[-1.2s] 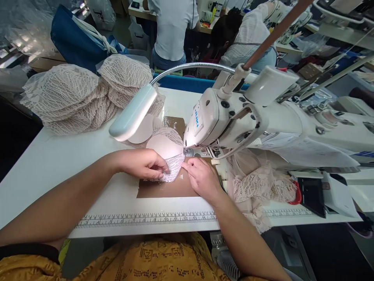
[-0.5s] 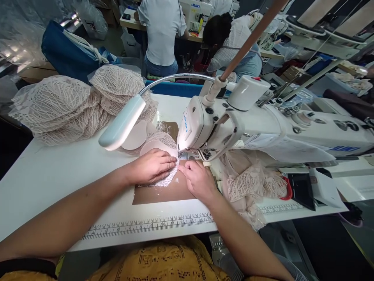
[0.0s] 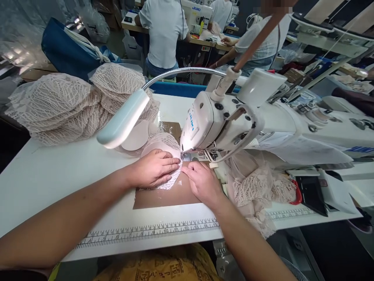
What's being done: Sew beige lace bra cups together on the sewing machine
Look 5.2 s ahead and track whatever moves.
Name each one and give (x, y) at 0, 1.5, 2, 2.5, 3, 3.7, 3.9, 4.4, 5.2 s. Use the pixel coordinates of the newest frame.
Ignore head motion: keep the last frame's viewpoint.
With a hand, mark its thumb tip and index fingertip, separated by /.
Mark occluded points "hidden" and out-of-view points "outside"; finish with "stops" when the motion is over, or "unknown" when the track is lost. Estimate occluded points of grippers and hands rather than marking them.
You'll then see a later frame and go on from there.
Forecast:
left hand: (172, 177)/(182, 169) (173, 183)/(180, 172) (172, 182)/(181, 171) (172, 179)/(181, 169) (174, 178)/(181, 170) (175, 176)/(182, 166) (174, 176)/(182, 166) (173, 176)/(181, 167) (168, 176)/(179, 176)
right hand: (191, 173)/(181, 169) (190, 174)/(177, 172) (190, 172)/(178, 171) (189, 173)/(178, 169) (189, 174)/(180, 171) (191, 175)/(181, 170) (191, 175)/(180, 171) (191, 173)/(181, 167) (189, 177)/(180, 177)

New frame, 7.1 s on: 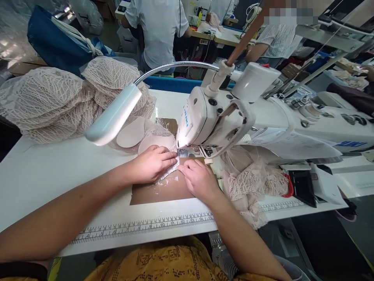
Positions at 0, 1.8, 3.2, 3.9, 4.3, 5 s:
beige lace bra cup: (158, 151) (157, 165) (153, 159) (152, 154) (150, 145) (143, 144)
right hand: (186, 171)/(178, 170) (190, 166)/(180, 162) (181, 174)/(179, 174) (181, 172)/(176, 166) (179, 168)/(175, 161) (197, 178)/(192, 170)

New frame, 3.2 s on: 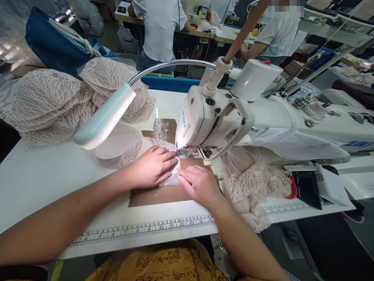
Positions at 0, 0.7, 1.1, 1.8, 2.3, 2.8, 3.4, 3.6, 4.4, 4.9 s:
beige lace bra cup: (152, 160) (151, 155) (149, 146) (141, 145) (158, 190) (155, 187) (162, 187) (164, 185) (159, 168) (156, 165)
metal thread snips: hidden hidden hidden hidden (207, 175) (204, 170) (184, 176) (183, 177) (182, 174) (181, 177)
left hand: (173, 171)/(178, 163) (168, 167)/(176, 162) (165, 158)/(174, 153) (159, 154)/(163, 150) (160, 207)/(174, 197) (156, 166)/(160, 156) (163, 161)/(170, 156) (168, 181)/(174, 169) (164, 166)/(176, 158) (167, 170)/(180, 164)
right hand: (180, 175)/(178, 175) (181, 173)/(176, 167) (178, 169)/(175, 162) (197, 180)/(191, 171) (216, 182)/(211, 172) (211, 180)/(200, 167) (187, 176)/(176, 169) (187, 177)/(176, 165) (186, 172)/(176, 160) (186, 175)/(175, 163)

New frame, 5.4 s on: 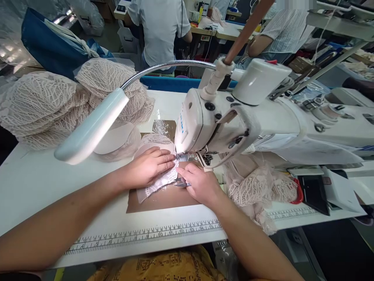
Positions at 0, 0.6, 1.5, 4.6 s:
beige lace bra cup: (155, 165) (155, 160) (151, 203) (167, 225)
left hand: (164, 170)/(178, 165) (162, 167)/(175, 160) (164, 178)/(169, 163) (175, 186)/(174, 170)
right hand: (188, 181)/(175, 169) (185, 177)/(176, 162) (176, 180)/(169, 165) (174, 186)/(173, 186)

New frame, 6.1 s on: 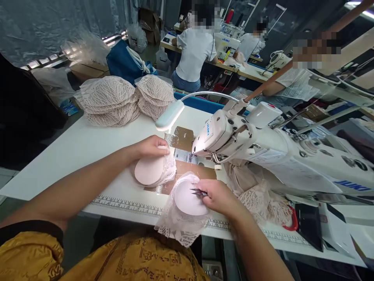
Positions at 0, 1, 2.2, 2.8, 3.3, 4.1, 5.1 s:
beige lace bra cup: (153, 169) (158, 176) (161, 179) (161, 179) (161, 179) (157, 183) (153, 187)
metal thread snips: (200, 193) (190, 173) (190, 165) (183, 167) (184, 168) (194, 170) (215, 206)
left hand: (171, 153)/(167, 155) (166, 162)/(169, 160) (177, 165)/(177, 168) (178, 168)/(177, 172) (178, 169)/(174, 173) (170, 143)/(173, 158) (160, 173)/(168, 165)
right hand: (203, 194)/(200, 198) (182, 173)/(182, 175) (186, 166)/(180, 159) (178, 168)/(177, 165) (179, 170)/(178, 166) (185, 171)/(185, 166) (206, 207)/(211, 208)

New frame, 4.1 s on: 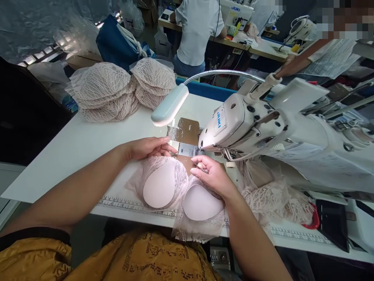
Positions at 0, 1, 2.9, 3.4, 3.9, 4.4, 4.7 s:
metal thread snips: (200, 167) (225, 206) (253, 198) (272, 203) (294, 209) hidden hidden
beige lace cup with loose mesh: (261, 201) (261, 201) (261, 201) (267, 201) (253, 208) (201, 274) (139, 228)
left hand: (172, 138)/(177, 154) (163, 172)/(171, 162) unknown
right hand: (190, 168)/(190, 162) (215, 206)/(220, 207) (247, 195)/(248, 187) (239, 216)/(233, 215) (291, 205)/(266, 193) (255, 197)/(243, 184) (243, 175)/(234, 167)

